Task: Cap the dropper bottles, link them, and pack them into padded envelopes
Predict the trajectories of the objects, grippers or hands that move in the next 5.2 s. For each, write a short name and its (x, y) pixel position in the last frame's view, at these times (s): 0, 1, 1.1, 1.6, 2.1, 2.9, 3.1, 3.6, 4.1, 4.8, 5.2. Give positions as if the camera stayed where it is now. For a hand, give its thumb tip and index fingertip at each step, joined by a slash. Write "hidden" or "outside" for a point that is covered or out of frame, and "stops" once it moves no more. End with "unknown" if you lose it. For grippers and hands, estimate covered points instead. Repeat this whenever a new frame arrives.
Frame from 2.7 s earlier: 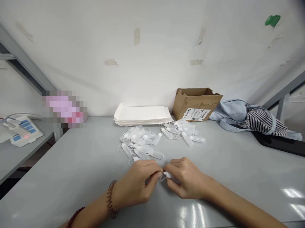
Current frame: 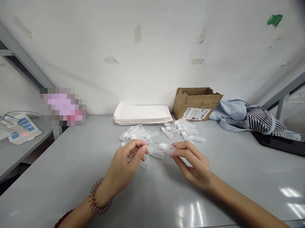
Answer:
translucent dropper bottle with tethered cap: (167, 148) (164, 155) (165, 156) (163, 158) (165, 161) (164, 160) (160, 146) (158, 144) stops
translucent dropper bottle with tethered cap: (187, 137) (187, 137) (187, 137) (187, 137) (187, 137) (187, 137) (187, 137) (186, 138) (179, 140) (172, 149) (168, 154)
left hand: (147, 148)/(149, 151) (148, 152)/(155, 153) (148, 152)/(154, 153) (144, 156)/(156, 155) (150, 161)/(160, 162) (153, 160)/(159, 162) (145, 150)/(150, 151) (138, 144)/(141, 140) (152, 157)/(155, 148) (157, 164)/(158, 173) (152, 157)/(160, 153)
right hand: (176, 154)/(172, 158) (176, 162)/(167, 168) (176, 163)/(166, 169) (175, 164)/(164, 170) (174, 165)/(165, 170) (170, 166)/(166, 168) (175, 146)/(175, 142) (186, 141)/(186, 140) (178, 144)/(177, 141) (172, 154)/(170, 149) (171, 158)/(164, 152)

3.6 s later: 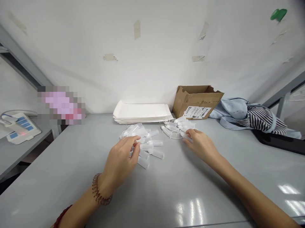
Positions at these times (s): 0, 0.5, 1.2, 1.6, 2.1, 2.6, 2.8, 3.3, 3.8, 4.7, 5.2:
translucent dropper bottle with tethered cap: (186, 136) (179, 139) (173, 148) (168, 153) (166, 157) (166, 158) (167, 158) (167, 158) (166, 160) (164, 160) (151, 135)
left hand: (138, 143)/(141, 139) (152, 156)/(154, 147) (157, 163)/(158, 172) (152, 156)/(160, 152) (153, 158)/(162, 156) (153, 158)/(163, 156) (154, 158)/(163, 157) (153, 159)/(160, 161) (154, 160)/(160, 165) (155, 162)/(159, 167) (138, 143)/(141, 142)
right hand: (186, 139)/(186, 138) (178, 143)/(177, 139) (172, 153)/(170, 147) (171, 157)/(164, 151) (171, 161)/(163, 157) (170, 162)/(164, 157) (170, 162)/(164, 157) (171, 161)/(164, 157) (175, 160)/(163, 159) (169, 162)/(160, 161) (189, 135)/(184, 133)

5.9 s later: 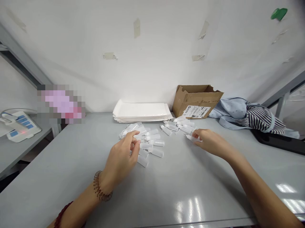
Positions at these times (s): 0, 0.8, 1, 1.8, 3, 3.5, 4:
translucent dropper bottle with tethered cap: (194, 138) (175, 160) (174, 162) (176, 155) (172, 163) (173, 167) (172, 169)
left hand: (138, 141)/(140, 134) (153, 156)/(156, 145) (159, 164)/(163, 157) (155, 157)/(154, 161) (157, 162)/(163, 164) (159, 167)/(162, 173) (159, 169)/(162, 176)
right hand: (197, 140)/(194, 140) (176, 164)/(172, 161) (174, 166)/(171, 163) (175, 155)/(174, 162) (172, 164)/(169, 169) (174, 171)/(172, 175) (171, 172)/(171, 177)

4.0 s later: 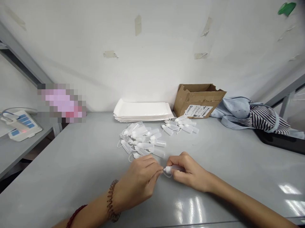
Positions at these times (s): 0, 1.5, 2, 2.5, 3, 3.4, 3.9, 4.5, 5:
translucent dropper bottle with tethered cap: (173, 170) (177, 166) (178, 166) (176, 167) (174, 164) (157, 144) (160, 144) stops
translucent dropper bottle with tethered cap: (187, 129) (187, 129) (187, 129) (187, 129) (187, 129) (186, 129) (186, 129) (181, 140) (177, 168)
left hand: (160, 169)/(164, 177) (159, 165)/(165, 169) (160, 166)/(165, 170) (159, 168)/(169, 169) (160, 164)/(167, 160) (145, 145)/(146, 147) (141, 138)/(140, 138) (146, 143)/(147, 140) (152, 155)/(160, 142)
right hand: (172, 173)/(172, 177) (176, 168)/(175, 174) (177, 168)/(176, 174) (175, 170)/(175, 176) (173, 162)/(171, 169) (181, 136)/(179, 139) (186, 132)/(184, 130) (182, 139)/(177, 137) (175, 158)/(169, 167)

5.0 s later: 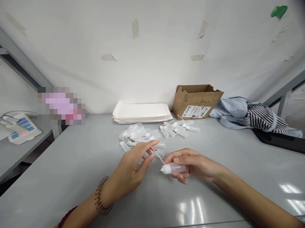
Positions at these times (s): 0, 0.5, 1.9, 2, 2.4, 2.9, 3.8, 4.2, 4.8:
translucent dropper bottle with tethered cap: (174, 168) (179, 154) (172, 156) (172, 157) (170, 157) (169, 158) (171, 155) (149, 136) (151, 140)
left hand: (151, 156)/(159, 143) (151, 155)/(155, 154) (155, 160)/(159, 163) (155, 161)/(158, 163) (154, 159)/(157, 165) (154, 161)/(158, 166) (153, 158)/(156, 162) (139, 141)/(139, 145) (132, 139)/(133, 138)
right hand: (173, 159)/(167, 168) (174, 145)/(173, 161) (170, 152)/(174, 162) (170, 152)/(173, 162) (169, 151)/(174, 164) (168, 155)/(172, 165) (171, 143)/(171, 156) (181, 132)/(179, 129) (181, 136)/(181, 133)

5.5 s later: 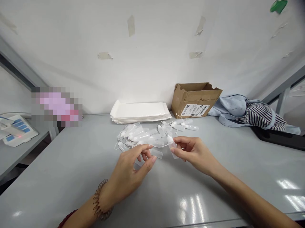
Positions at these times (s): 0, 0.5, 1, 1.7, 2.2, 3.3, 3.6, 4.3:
translucent dropper bottle with tethered cap: (173, 147) (167, 154) (166, 160) (168, 161) (169, 161) (175, 162) (173, 163) (171, 165)
left hand: (152, 156)/(153, 149) (151, 155)/(152, 157) (151, 156)/(158, 156) (151, 156)/(157, 156) (151, 155)/(158, 157) (152, 161)/(160, 161) (152, 162)/(160, 163) (153, 164)/(162, 168)
right hand: (170, 149)/(169, 149) (167, 161)/(162, 157) (166, 168)/(161, 164) (167, 168)/(161, 163) (166, 168)/(161, 164) (168, 165)/(164, 166) (168, 166)/(163, 169) (166, 168)/(162, 171)

